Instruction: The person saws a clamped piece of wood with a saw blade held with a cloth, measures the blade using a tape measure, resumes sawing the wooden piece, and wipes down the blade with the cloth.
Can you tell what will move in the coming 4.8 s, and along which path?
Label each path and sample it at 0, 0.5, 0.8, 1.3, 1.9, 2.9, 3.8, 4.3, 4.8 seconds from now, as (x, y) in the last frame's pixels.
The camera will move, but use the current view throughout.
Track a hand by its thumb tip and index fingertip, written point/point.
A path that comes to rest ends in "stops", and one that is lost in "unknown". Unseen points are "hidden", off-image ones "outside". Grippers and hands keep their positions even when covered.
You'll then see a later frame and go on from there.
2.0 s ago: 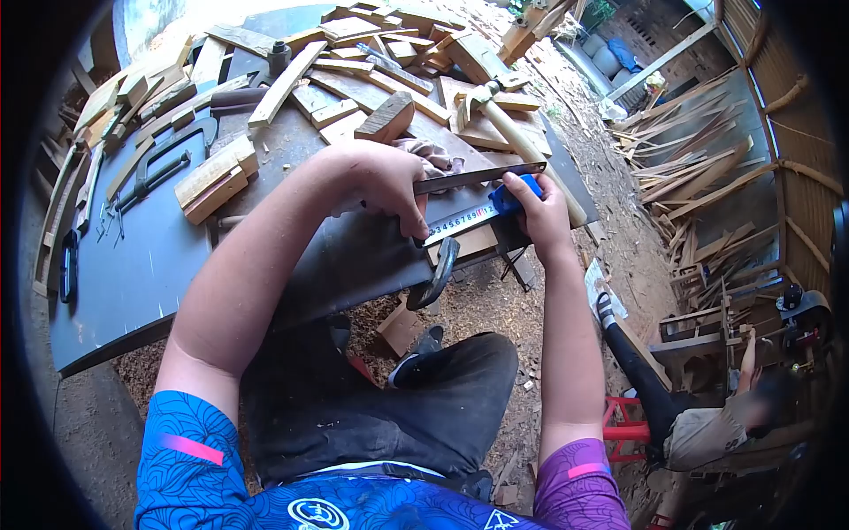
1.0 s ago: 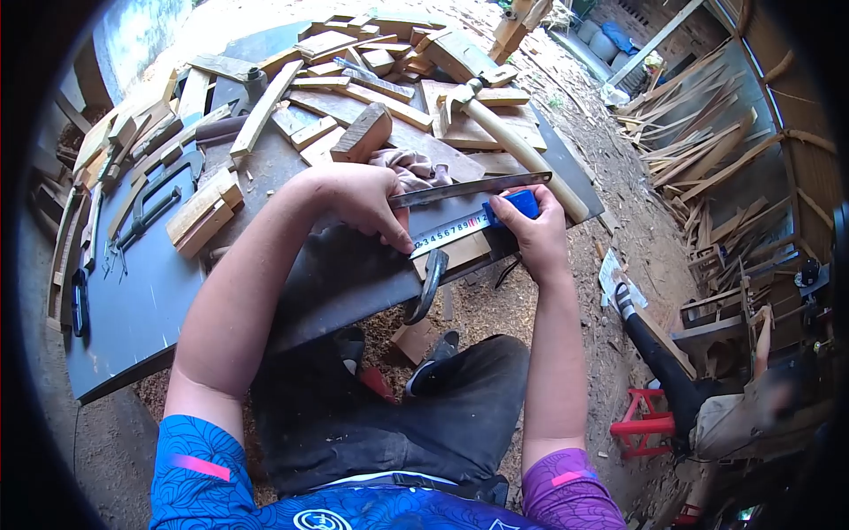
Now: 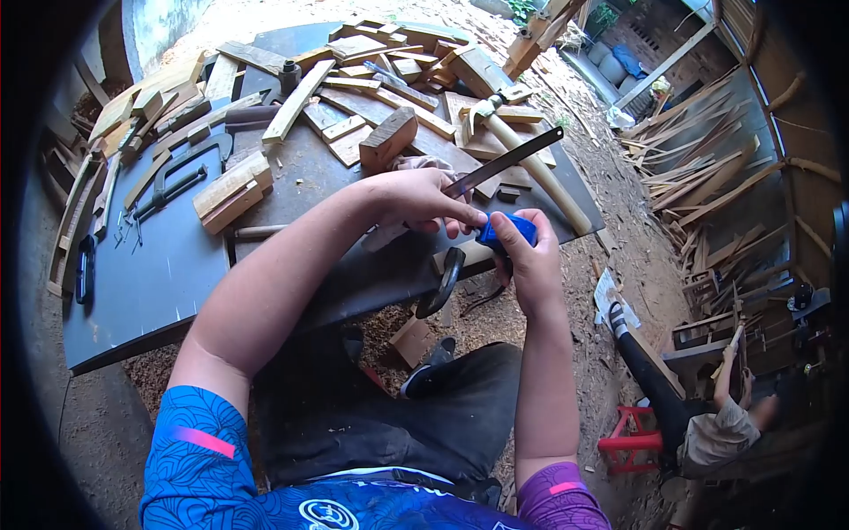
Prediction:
blue tape measure: (508, 232) (559, 262) (559, 263) (542, 229) (445, 148) (451, 152) hidden hidden hidden
metal saw blade: (500, 163) (497, 183) (496, 177) (503, 162) (433, 94) (441, 93) hidden hidden hidden
left hand: (485, 222)/(465, 225) (462, 236)/(439, 240) (464, 235)/(440, 237) (499, 234)/(482, 208) (484, 173)/(460, 161) (483, 176)/(454, 154) unknown
right hand: (495, 215)/(509, 223) (550, 247)/(560, 256) (546, 248)/(556, 257) (558, 212)/(547, 223) (745, 472)/(780, 433) (690, 491)/(705, 482) unknown

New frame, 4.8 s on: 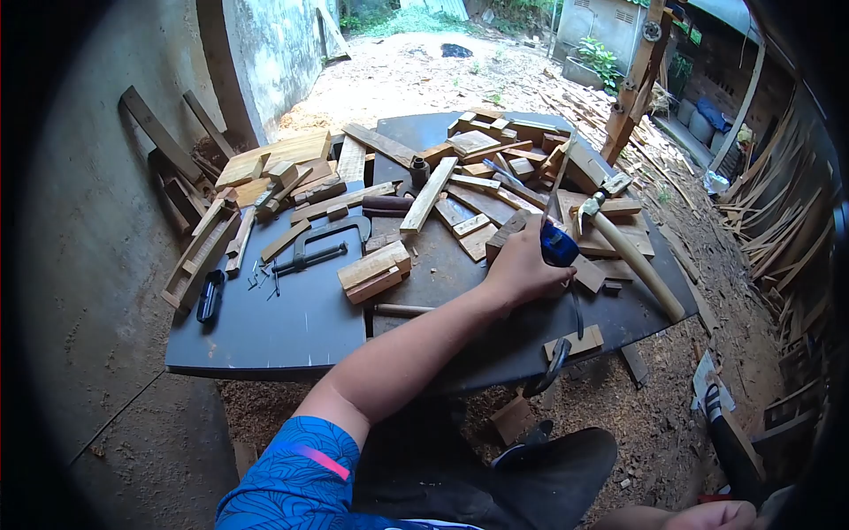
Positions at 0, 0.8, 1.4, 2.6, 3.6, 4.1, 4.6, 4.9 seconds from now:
metal saw blade: hidden (578, 202) (581, 213) (586, 211) (632, 240) (632, 335) (604, 372) (609, 378)

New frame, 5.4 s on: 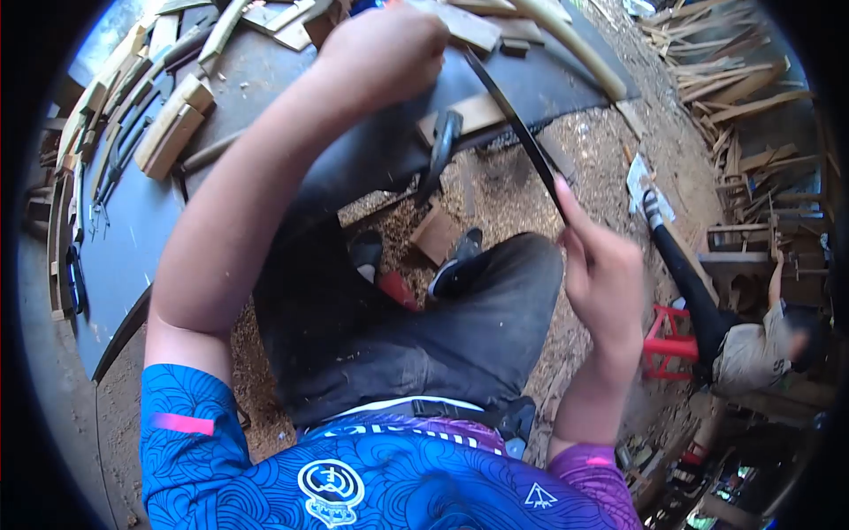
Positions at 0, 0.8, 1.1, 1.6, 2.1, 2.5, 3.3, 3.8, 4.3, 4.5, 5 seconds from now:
blue tape measure: (367, 5) (367, 5) (367, 5) outside outside stops
metal saw blade: (515, 125) (518, 133) (526, 152) (550, 202) (632, 162) (611, 142) (546, 7) outside (517, 16) (499, 14) outside
pale pinkish cloth: hidden (433, 36) (433, 36) (433, 36) (405, 38) outside (462, 28) (494, 88) (541, 126) (519, 128) (520, 142)
left hand: (440, 57)/(426, 54) outside outside (378, 6)/outside (378, 73)/(412, 23) outside (443, 28)/(481, 21) (492, 80)/(520, 48) (531, 110)/(553, 70) (533, 111)/(545, 83) (529, 115)/(543, 97)
right hand: (579, 239)/(559, 180) (581, 250)/(572, 197) (585, 264)/(572, 211) (600, 305)/(596, 258) (624, 276)/(639, 244) (613, 267)/(618, 245) (545, 186)/(557, 148) (556, 156)/(580, 129) (534, 137)/(583, 101) (540, 131)/(561, 112) (562, 106)/(572, 101)

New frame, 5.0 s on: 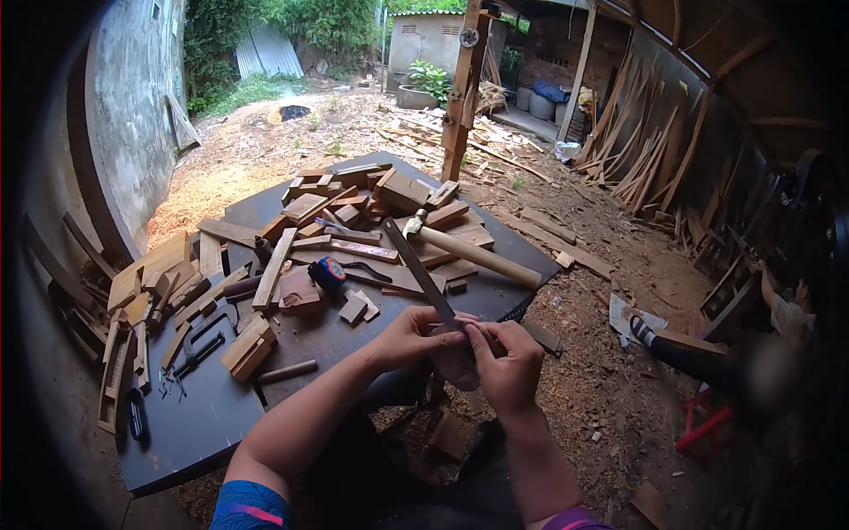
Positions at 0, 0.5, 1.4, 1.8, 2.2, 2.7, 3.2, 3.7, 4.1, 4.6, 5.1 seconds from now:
metal saw blade: (424, 278) (428, 258) (420, 275) (413, 254) (410, 246) (389, 265) (449, 277) (472, 336) (471, 346) (479, 350) (460, 336)
pale pinkish cloth: (455, 358) (445, 324) (451, 334) (449, 324) (453, 314) (448, 314) (476, 346) (506, 379) (512, 383) (522, 388) (499, 376)
left hand: (459, 340)/(470, 323) (443, 310)/(454, 323) (447, 321)/(463, 315) (444, 312)/(463, 305) (444, 310)/(458, 285) (457, 335)/(461, 312) (466, 355)/(465, 343) (441, 337)/(436, 331) stops
right hand: (472, 330)/(477, 324) (449, 334)/(451, 313) (474, 353)/(464, 318) (462, 343)/(475, 309) (467, 324)/(472, 318) (465, 346)/(468, 303) (471, 356)/(475, 336) (506, 396)/(507, 357) (515, 395)/(514, 367) (524, 394)/(522, 380) (503, 381)/(500, 369)

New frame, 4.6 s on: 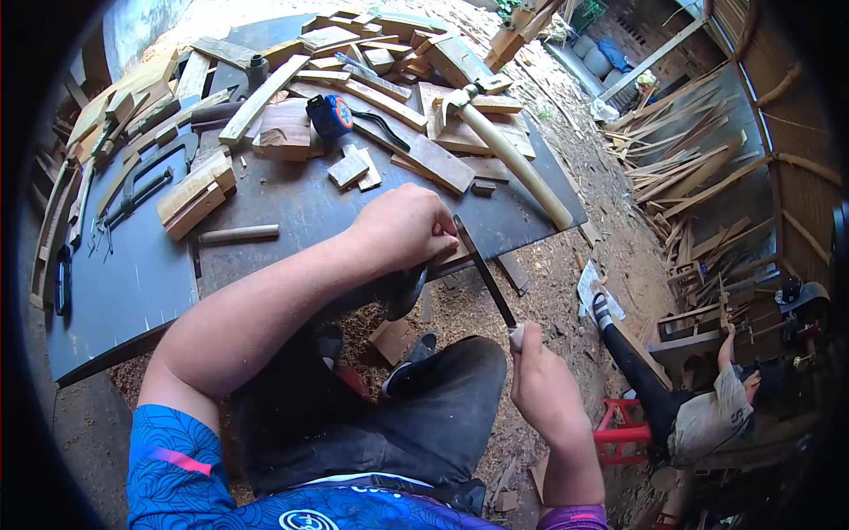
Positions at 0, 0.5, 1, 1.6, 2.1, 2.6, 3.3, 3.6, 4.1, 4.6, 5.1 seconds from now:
metal saw blade: (487, 276) (471, 250) (453, 214) (474, 258) (460, 224) (453, 211) (454, 202) (470, 244) (450, 208) (460, 226) (473, 254)
pale pinkish cloth: (517, 338) (497, 313) (476, 272) (501, 322) (488, 286) (480, 276) (478, 272) (496, 313) (479, 267) (488, 288) (504, 323)
right hand: (520, 348)/(522, 330) (501, 323)/(503, 307) (486, 301)/(488, 287) (494, 327)/(499, 312) (487, 303)/(494, 284) (481, 296)/(486, 273) (476, 293)/(483, 270) (493, 328)/(498, 315) (482, 285)/(486, 270) (484, 303)/(489, 277) (502, 326)/(504, 309)

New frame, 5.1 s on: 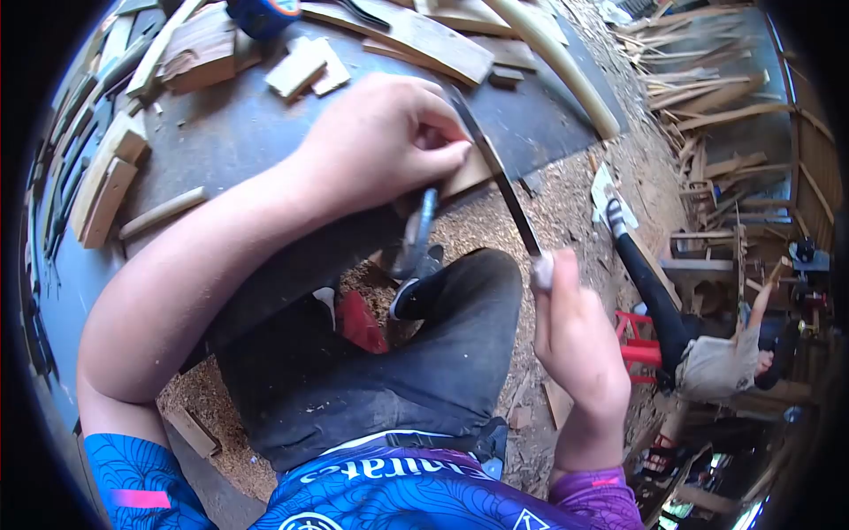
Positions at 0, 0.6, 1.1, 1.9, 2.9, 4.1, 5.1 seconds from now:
metal saw blade: (499, 172) (475, 130) (513, 187) (503, 168) (491, 152) (489, 142) (525, 205)
pale pinkish cloth: (543, 270) (521, 214) (554, 282) (541, 264) (518, 203) (514, 198) (557, 297)
left hand: (453, 146)/(446, 134) (462, 149)/(453, 138) (459, 149)/(446, 140) (460, 151)/(452, 142) (459, 156)/(452, 165) (465, 156)/(461, 152) (452, 150)/(442, 137)
right hand: (540, 275)/(544, 251) (524, 239)/(528, 214) (540, 299)/(547, 274) (531, 280)/(543, 247) (517, 222)/(521, 199) (505, 216)/(514, 203) (550, 308)/(556, 282)

